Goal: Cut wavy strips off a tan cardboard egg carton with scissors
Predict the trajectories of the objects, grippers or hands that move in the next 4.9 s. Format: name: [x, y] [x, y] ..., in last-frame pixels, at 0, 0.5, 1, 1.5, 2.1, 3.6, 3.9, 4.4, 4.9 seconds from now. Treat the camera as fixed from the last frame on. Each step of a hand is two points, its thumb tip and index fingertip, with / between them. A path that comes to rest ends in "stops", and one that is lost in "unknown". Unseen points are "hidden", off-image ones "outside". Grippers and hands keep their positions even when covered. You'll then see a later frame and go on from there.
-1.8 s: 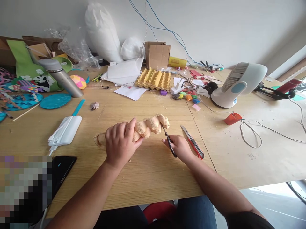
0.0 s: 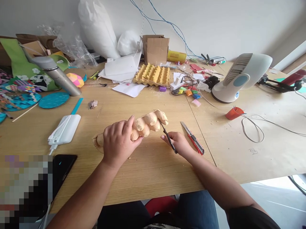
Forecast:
tan egg carton section: [134, 128] [135, 127] [138, 126] [141, 130] [141, 130] [137, 125] [141, 128] [141, 127] [138, 126]
left hand: [139, 133]/[133, 117] [138, 134]/[136, 117] [141, 136]/[138, 117] [143, 140]/[142, 121] [143, 141]/[142, 120] [139, 135]/[133, 114] [142, 138]/[139, 117] [143, 137]/[139, 117] [139, 135]/[135, 116]
right hand: [160, 136]/[172, 142] [162, 136]/[174, 141] stops

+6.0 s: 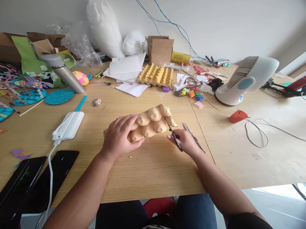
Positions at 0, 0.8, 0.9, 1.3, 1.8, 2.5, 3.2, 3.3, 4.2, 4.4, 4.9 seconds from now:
tan egg carton section: [141, 126] [141, 125] [141, 125] [137, 122] [140, 126] [144, 133] stops
left hand: [142, 136]/[139, 116] [142, 136]/[138, 115] [142, 136]/[139, 116] [141, 133]/[134, 112] [142, 135]/[140, 115] [144, 144]/[145, 121] [143, 144]/[144, 120] [143, 145]/[144, 120] stops

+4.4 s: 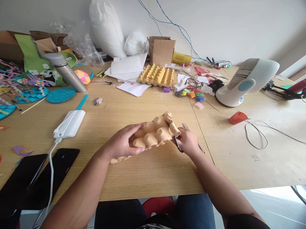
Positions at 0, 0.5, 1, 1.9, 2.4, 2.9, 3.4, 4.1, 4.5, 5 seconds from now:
tan egg carton section: [145, 136] [145, 134] [142, 127] [134, 122] [138, 125] [142, 128] stops
black-handled scissors: [176, 141] [176, 139] [174, 137] [172, 139] [174, 139] [175, 136] stops
left hand: [142, 147]/[146, 123] [143, 146]/[144, 122] [142, 138]/[142, 116] [137, 131]/[140, 115] [140, 133]/[148, 119] [144, 136]/[152, 121] [144, 136]/[151, 121] [145, 135]/[150, 121] [146, 137]/[153, 123] [143, 136]/[150, 122]
right hand: [169, 136]/[180, 139] [170, 136]/[181, 141] [166, 137]/[179, 142] [164, 137]/[172, 144] [166, 134]/[171, 142] [167, 131]/[175, 139] [166, 131]/[175, 138] [167, 131]/[177, 138] [168, 130]/[176, 139] [167, 131]/[175, 139]

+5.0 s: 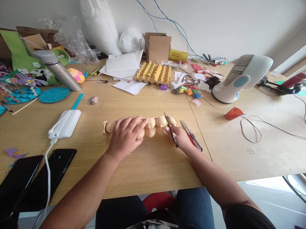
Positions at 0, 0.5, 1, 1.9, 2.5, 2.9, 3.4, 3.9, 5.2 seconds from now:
tan egg carton section: [140, 127] [139, 128] [139, 130] [136, 129] [129, 126] [129, 127] [131, 128] [132, 130] [132, 130]
left hand: [141, 134]/[148, 120] [139, 135]/[146, 120] [139, 137]/[147, 122] [142, 136]/[147, 120] [136, 135]/[142, 117] [135, 136]/[143, 118] [135, 138]/[144, 120] [135, 140]/[144, 121] [134, 140]/[144, 121]
right hand: [165, 128]/[172, 136] [164, 129]/[174, 137] [164, 131]/[173, 138] [163, 133]/[173, 140] [164, 136]/[175, 142] [163, 137]/[175, 143] [163, 138]/[173, 143] [162, 137]/[173, 139] [162, 136]/[172, 138]

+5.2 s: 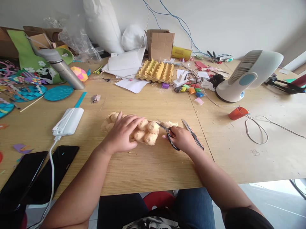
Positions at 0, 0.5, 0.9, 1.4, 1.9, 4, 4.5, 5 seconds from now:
tan egg carton section: [133, 128] [133, 129] [132, 129] [135, 132] [136, 131] [143, 119] [131, 132] [141, 160]
black-handled scissors: [170, 135] [169, 134] [169, 134] [170, 136] hidden [187, 126] [174, 127] [176, 127]
left hand: [135, 138]/[145, 119] [135, 138]/[144, 119] [135, 138]/[144, 119] [138, 141]/[147, 120] [141, 141]/[148, 121] [123, 111]/[132, 108] [114, 111]/[125, 109] [149, 134]/[154, 127]

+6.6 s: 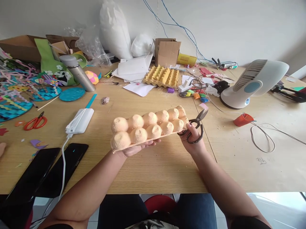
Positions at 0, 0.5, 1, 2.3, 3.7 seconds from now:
tan egg carton section: [149, 128] [144, 119] [143, 120] [136, 119] [126, 123]
black-handled scissors: [196, 126] [186, 132] [179, 133] [179, 154] [168, 154]
left hand: [148, 130]/[152, 121] [150, 127]/[154, 121] [156, 129]/[157, 122] [155, 129]/[155, 121] [152, 128]/[147, 117]
right hand: [187, 123]/[187, 125] [172, 138]/[174, 136] [166, 138]/[172, 139] [178, 156]/[185, 160] [164, 152]/[170, 156]

